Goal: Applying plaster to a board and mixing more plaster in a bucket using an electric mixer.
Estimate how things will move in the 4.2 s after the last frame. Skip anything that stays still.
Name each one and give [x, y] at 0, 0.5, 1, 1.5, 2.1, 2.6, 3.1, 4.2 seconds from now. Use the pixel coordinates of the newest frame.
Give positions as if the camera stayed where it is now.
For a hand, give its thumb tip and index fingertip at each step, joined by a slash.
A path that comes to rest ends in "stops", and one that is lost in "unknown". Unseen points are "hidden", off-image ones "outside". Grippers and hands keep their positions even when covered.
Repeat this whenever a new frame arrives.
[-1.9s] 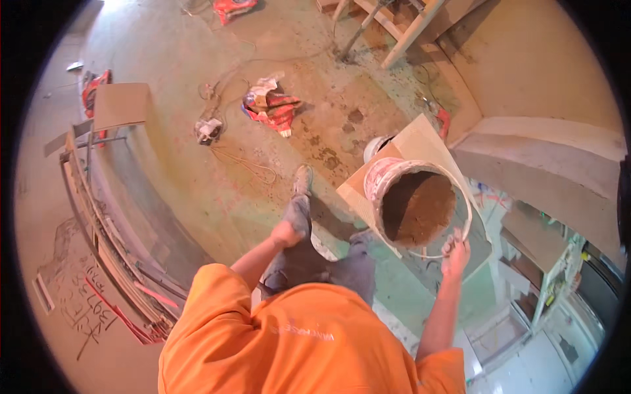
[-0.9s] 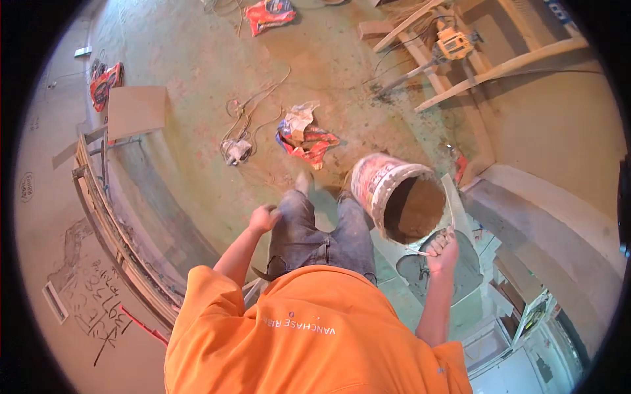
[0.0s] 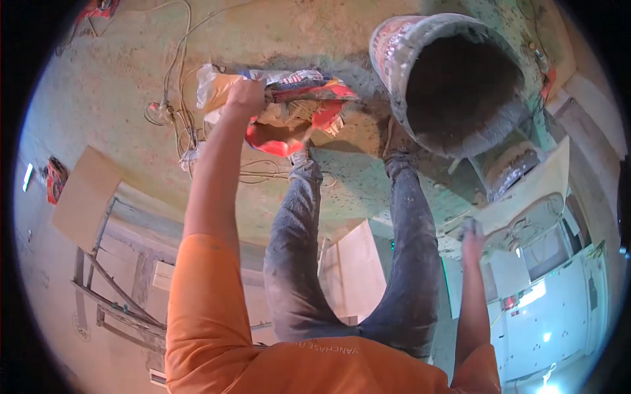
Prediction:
torn red and blue plaster bag: [288, 106] [290, 150] [281, 206] [386, 196] [392, 191] [369, 191] [367, 178] hidden
left hand: [262, 101]/[259, 83] [255, 178]/[250, 169] [272, 312]/[277, 307] [410, 169]/[421, 186] [415, 113]/[409, 149] [412, 116]/[400, 131] [437, 122]/[414, 117] unknown
right hand: [470, 220]/[465, 222] [400, 227]/[399, 224] [312, 226]/[304, 226] [386, 221]/[371, 230] [408, 242]/[400, 234] [381, 245]/[374, 236] [346, 229]/[336, 217] [365, 220]/[358, 219]

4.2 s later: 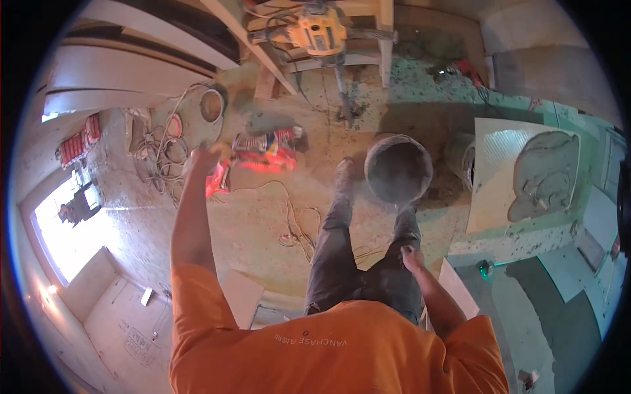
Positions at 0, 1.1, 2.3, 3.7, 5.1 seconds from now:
torn red and blue plaster bag: [265, 151] [285, 150] stops
yellow electric mixer: [321, 33] [357, 67] [321, 153] [364, 208] [376, 230]
left hand: [238, 147]/[229, 141] [333, 84]/[326, 73] [314, 194]/[311, 181] [329, 203]/[336, 189] [334, 223]/[340, 211]
right hand: [411, 253]/[410, 256] [412, 250]/[408, 251] [423, 260]/[420, 261] [399, 222]/[399, 227] [411, 238]/[409, 244]

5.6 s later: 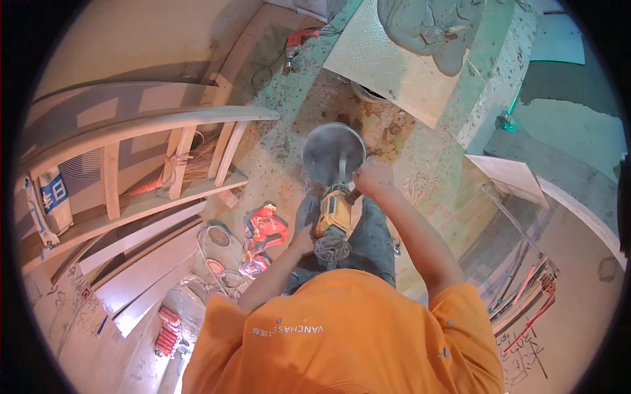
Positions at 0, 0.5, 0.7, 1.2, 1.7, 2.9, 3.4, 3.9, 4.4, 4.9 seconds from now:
yellow electric mixer: [334, 214] [339, 212] [336, 205] [340, 211] [366, 211] [356, 217] [353, 221] [344, 222] [344, 216] [341, 212]
left hand: [324, 240]/[319, 231] [320, 235]/[313, 228] [319, 231]/[316, 227] [331, 232]/[326, 226] [345, 244]/[338, 237] [341, 248]/[334, 239] [325, 245]/[324, 237] [320, 244]/[317, 235] [325, 242]/[321, 231] [331, 238]/[326, 229]
right hand: [354, 176]/[363, 178] [367, 178]/[377, 179] [363, 169]/[374, 171] [361, 173]/[367, 173] [388, 185]/[399, 184] [375, 195]/[383, 196] [375, 205]/[383, 207] [365, 206]/[378, 210] [362, 194]/[372, 199] [352, 182]/[360, 184]

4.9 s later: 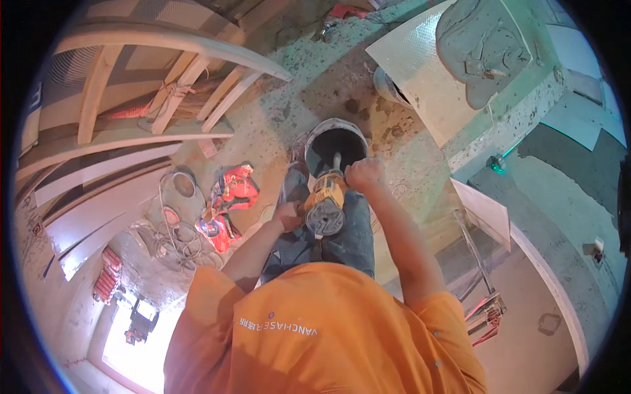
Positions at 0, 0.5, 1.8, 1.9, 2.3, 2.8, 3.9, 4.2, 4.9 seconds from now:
yellow electric mixer: [326, 195] [338, 216] [336, 215] [337, 210] [338, 201] [335, 214] [349, 211] [341, 209] [327, 197]
left hand: [308, 219]/[303, 209] [303, 233]/[303, 224] [301, 232]/[302, 220] [302, 229]/[302, 216] [305, 220]/[303, 212] [303, 231]/[300, 220] [315, 229]/[314, 217] [308, 232]/[307, 218] [298, 214]/[296, 206]
right hand: [349, 169]/[356, 173] [363, 205]/[371, 210] [361, 204]/[368, 209] [360, 200]/[367, 206] [364, 189]/[369, 194] [360, 208]/[367, 215] [373, 196]/[378, 203] [364, 196]/[370, 201] [351, 189]/[355, 189]

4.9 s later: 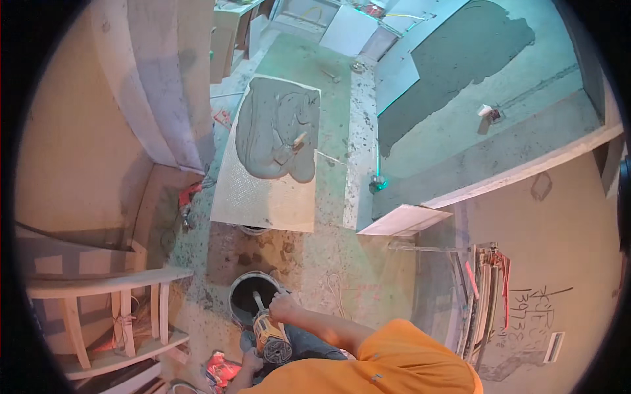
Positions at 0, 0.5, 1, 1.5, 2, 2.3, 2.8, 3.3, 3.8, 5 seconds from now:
left hand: [265, 358]/[260, 354] [274, 353]/[270, 351] [276, 360]/[272, 355] [276, 362]/[269, 357] [276, 357]/[268, 351] [285, 357]/[278, 351] [281, 360]/[273, 356] [275, 357]/[270, 352] [272, 362]/[266, 354] [271, 356]/[269, 352]
right hand: [275, 316]/[278, 313] [277, 308]/[283, 305] [277, 314]/[283, 307] [274, 313]/[281, 310] [268, 309]/[276, 306] [282, 311]/[291, 307] [277, 313]/[285, 308] [280, 307]/[288, 305] [284, 311]/[292, 310] [285, 317]/[286, 316]

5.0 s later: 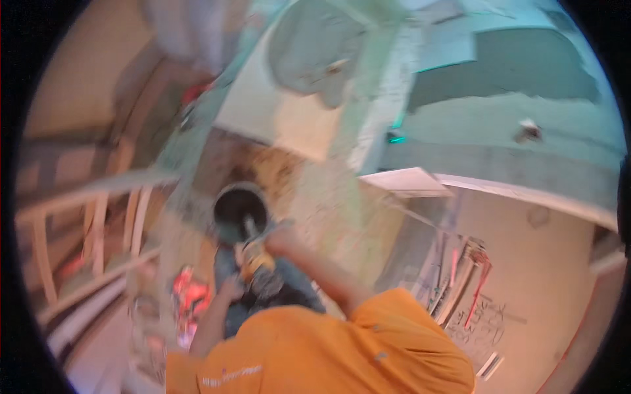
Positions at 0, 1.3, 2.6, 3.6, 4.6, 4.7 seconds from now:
yellow electric mixer: [255, 259] [270, 258] [257, 259] [239, 276] [191, 315] [185, 320]
left hand: [247, 287]/[245, 281] [258, 289]/[253, 284] [236, 286]/[232, 277] [215, 294]/[207, 288] [188, 315]/[188, 306] [184, 320]/[185, 311]
right hand: [273, 248]/[274, 247] [272, 236]/[284, 234] [266, 247]/[276, 245] [261, 273]/[270, 267] [200, 317]/[212, 306] [192, 327]/[203, 315]

